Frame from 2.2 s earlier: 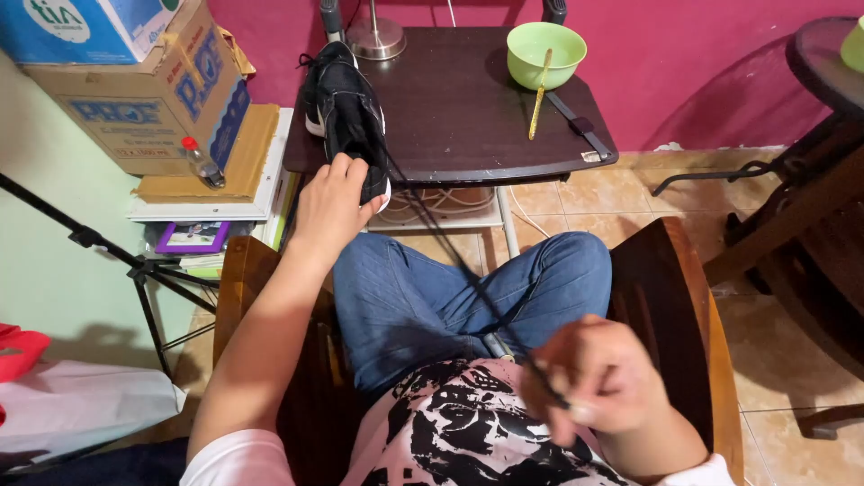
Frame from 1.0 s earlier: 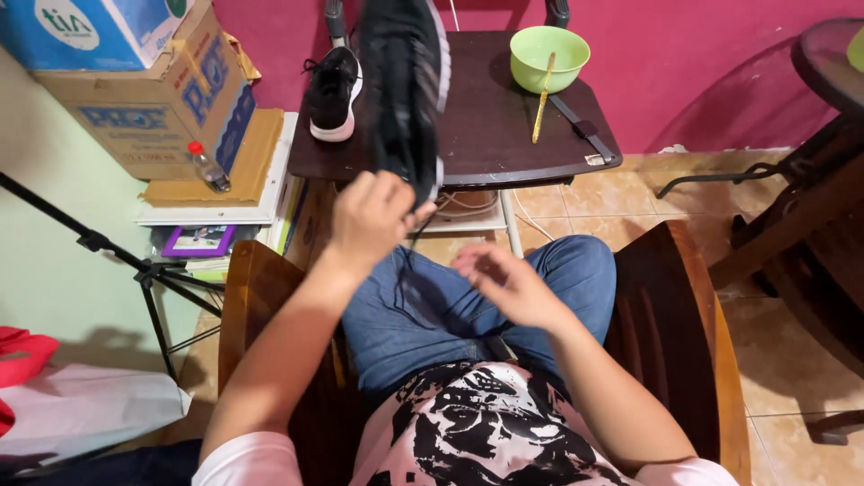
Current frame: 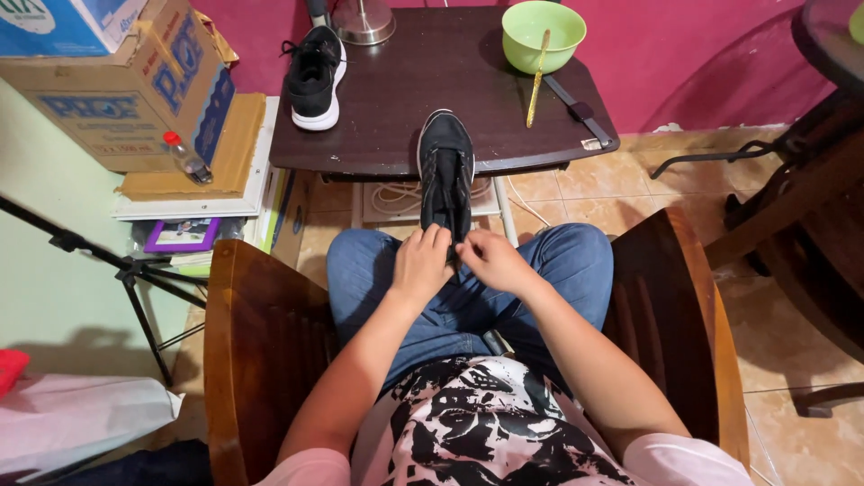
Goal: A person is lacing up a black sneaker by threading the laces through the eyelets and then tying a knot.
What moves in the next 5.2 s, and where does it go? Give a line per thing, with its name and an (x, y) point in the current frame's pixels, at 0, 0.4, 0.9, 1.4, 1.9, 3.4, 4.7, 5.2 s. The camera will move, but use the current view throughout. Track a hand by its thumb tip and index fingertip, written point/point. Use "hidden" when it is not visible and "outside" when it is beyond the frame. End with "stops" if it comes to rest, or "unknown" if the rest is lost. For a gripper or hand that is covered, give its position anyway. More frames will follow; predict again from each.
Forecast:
black shoelace: (455, 259) (447, 248) (447, 262) (429, 265) (450, 261) hidden hidden (479, 229)
left hand: (446, 266)/(445, 243) (459, 245)/(441, 227) (459, 240)/(451, 241) (455, 257)/(417, 252) (459, 240)/(438, 246) (463, 259)/(449, 220) (454, 260)/(454, 238) (453, 259)/(429, 250)
right hand: (457, 246)/(471, 254) (445, 217)/(467, 202) (456, 195)/(468, 182) (451, 188)/(460, 183) (461, 218)/(470, 232) (454, 241)/(458, 255) (459, 246)/(452, 266) (500, 213)/(489, 225)

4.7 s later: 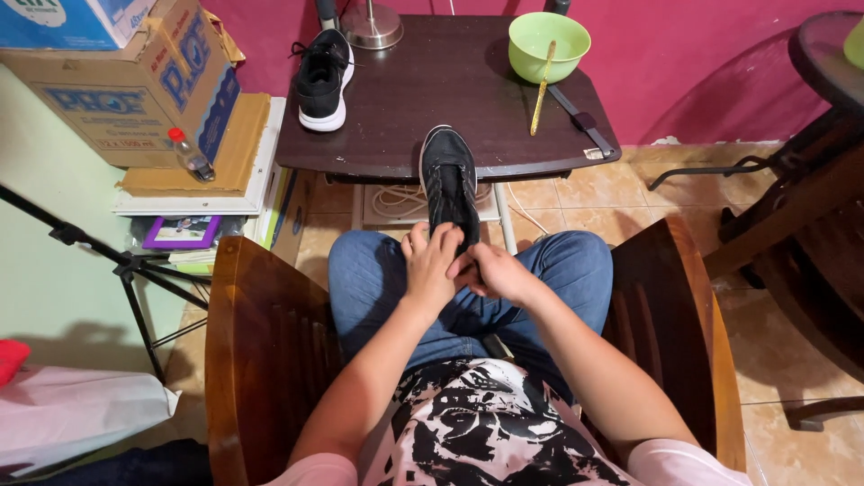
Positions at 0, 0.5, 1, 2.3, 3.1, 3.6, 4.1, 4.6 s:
black sneaker with white sole: (450, 189) (451, 201) (485, 251) (459, 239) stops
black shoelace: hidden (482, 234) (492, 244) (466, 226) (457, 222) (464, 218) (481, 227) (484, 238)
left hand: (456, 264)/(458, 242) (455, 264)/(431, 254) (458, 267)/(454, 254) (418, 226)/(418, 243) (316, 224)/(328, 236) (279, 201)/(263, 189) (514, 289)/(505, 280) (461, 262)/(470, 263)
right hand: (463, 250)/(455, 270) (504, 218)/(492, 230) (512, 217)/(501, 230) (536, 230)/(519, 240) (565, 219)/(563, 230) (617, 196)/(604, 160) (534, 215)/(519, 214) (495, 249)/(484, 246)

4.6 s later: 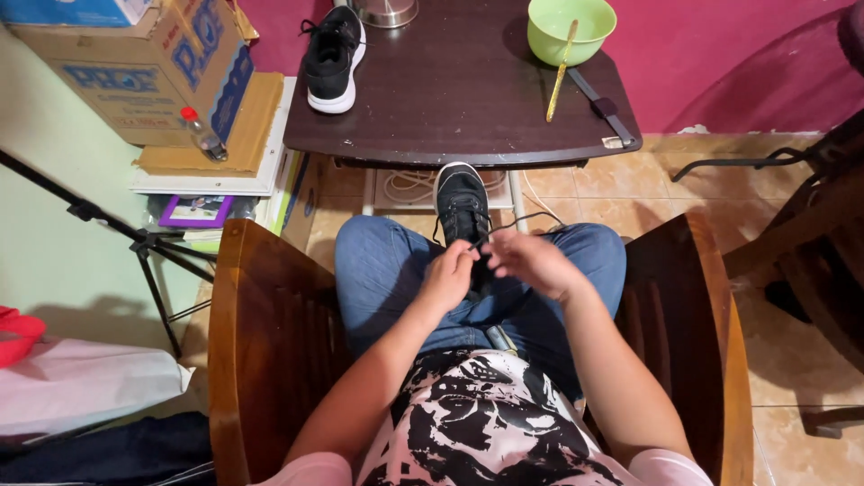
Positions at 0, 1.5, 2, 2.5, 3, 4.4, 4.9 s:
black shoelace: (491, 229) (487, 211) (489, 211) (484, 211) (484, 208) (447, 224) (414, 240)
left hand: (467, 253)/(476, 255) (470, 224)/(467, 217) (472, 227)/(469, 219) (473, 227)/(471, 218) (472, 228)/(469, 220) (442, 267)/(440, 265) (335, 220)/(351, 211)
right hand: (502, 242)/(491, 238) (487, 219)/(494, 215) (490, 222)/(494, 218) (489, 225)/(492, 215) (486, 218)/(489, 210) (472, 234)/(489, 208) (468, 234)/(491, 218)

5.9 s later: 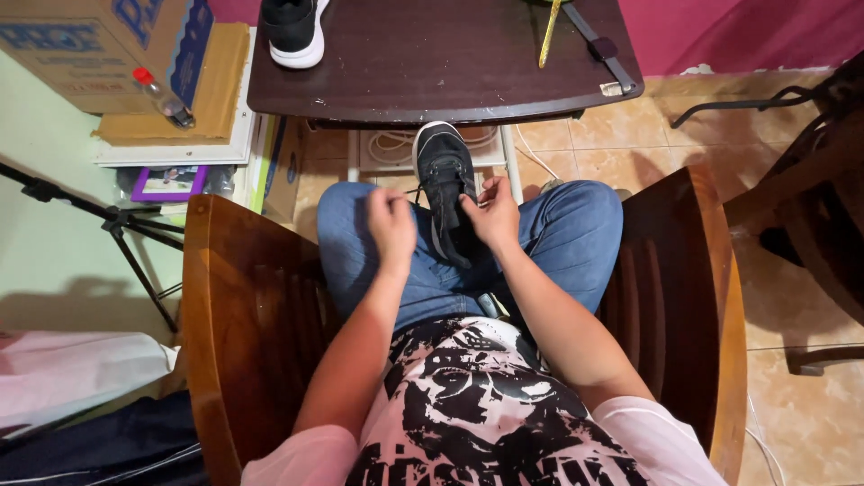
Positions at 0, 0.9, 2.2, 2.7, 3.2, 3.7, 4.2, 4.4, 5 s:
black shoelace: (427, 188) (425, 209) (414, 215) (431, 233) (408, 212) (422, 222) (424, 218) (436, 192) (442, 187)
left hand: (400, 198)/(399, 195) (406, 219)/(396, 239) (414, 186)/(412, 194) (433, 187)/(443, 146) (368, 166)/(353, 136) (443, 221)/(430, 196) (431, 195)/(434, 187) (434, 194)/(441, 181) (436, 186)/(436, 189)
right hand: (462, 197)/(485, 187) (475, 201)/(485, 202) (460, 222)/(487, 180) (394, 315)/(381, 306) (453, 238)/(445, 189) (428, 236)/(425, 232) (441, 225)/(438, 205) (461, 193)/(460, 184) (457, 191)/(449, 187)

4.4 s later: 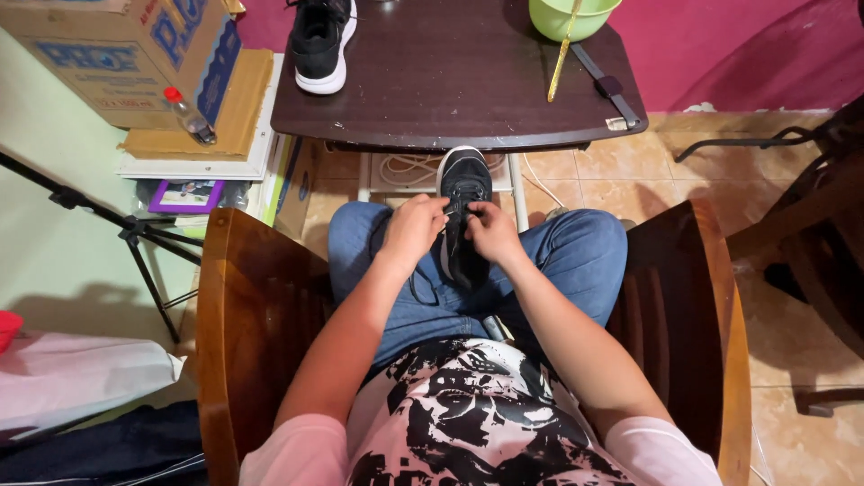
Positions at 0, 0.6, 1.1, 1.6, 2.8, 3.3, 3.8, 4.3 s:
black shoelace: (445, 213) (451, 209) (453, 210) (456, 209) (470, 206) (576, 214) (491, 220) (470, 208)
left hand: (443, 216)/(450, 203) (446, 207)/(446, 210) (444, 209)/(445, 208) (453, 215)/(451, 207) (449, 229)/(428, 205) (450, 223)/(425, 210) (455, 220)/(440, 213) (458, 222)/(448, 225)
right hand: (469, 215)/(468, 207) (465, 213)/(458, 209) (466, 212)/(460, 210) (463, 215)/(458, 211) (501, 210)/(495, 218) outside (596, 203)/(603, 185) (482, 216)/(484, 209)

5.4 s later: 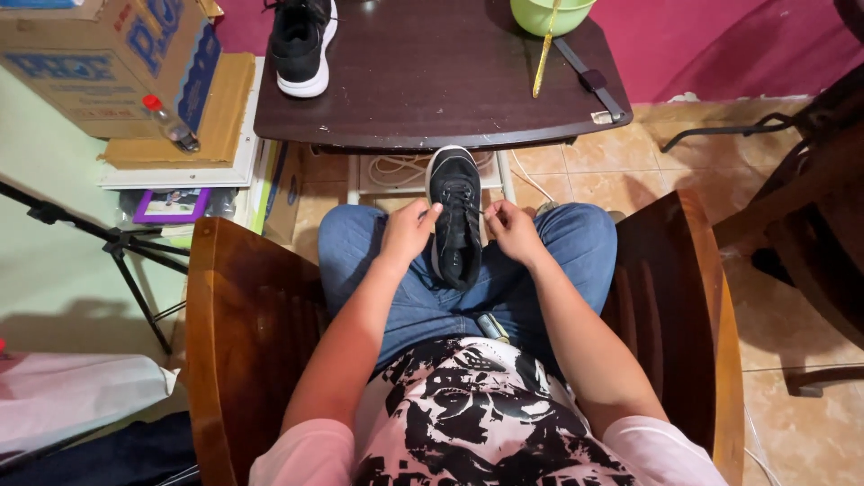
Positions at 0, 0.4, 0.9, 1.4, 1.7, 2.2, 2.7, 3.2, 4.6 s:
black shoelace: (464, 207) (464, 208) (467, 212) (466, 209) (474, 222) (518, 191) (524, 195) (507, 200) (492, 207)
left hand: (440, 207)/(427, 221) (441, 216)/(437, 218) (456, 236)/(438, 212) (448, 220)/(431, 198) (451, 223)/(436, 198) (453, 219)/(438, 216) (447, 228)/(439, 226) (458, 210)/(462, 200) (464, 230)/(459, 224)
right hand: (486, 214)/(485, 214) (477, 223)/(478, 215) (481, 230)/(480, 229) (469, 237)/(483, 220) (478, 247)/(491, 250) (592, 184)/(575, 188) (607, 183)/(596, 185) (557, 191)/(545, 173) (484, 212)/(490, 206)

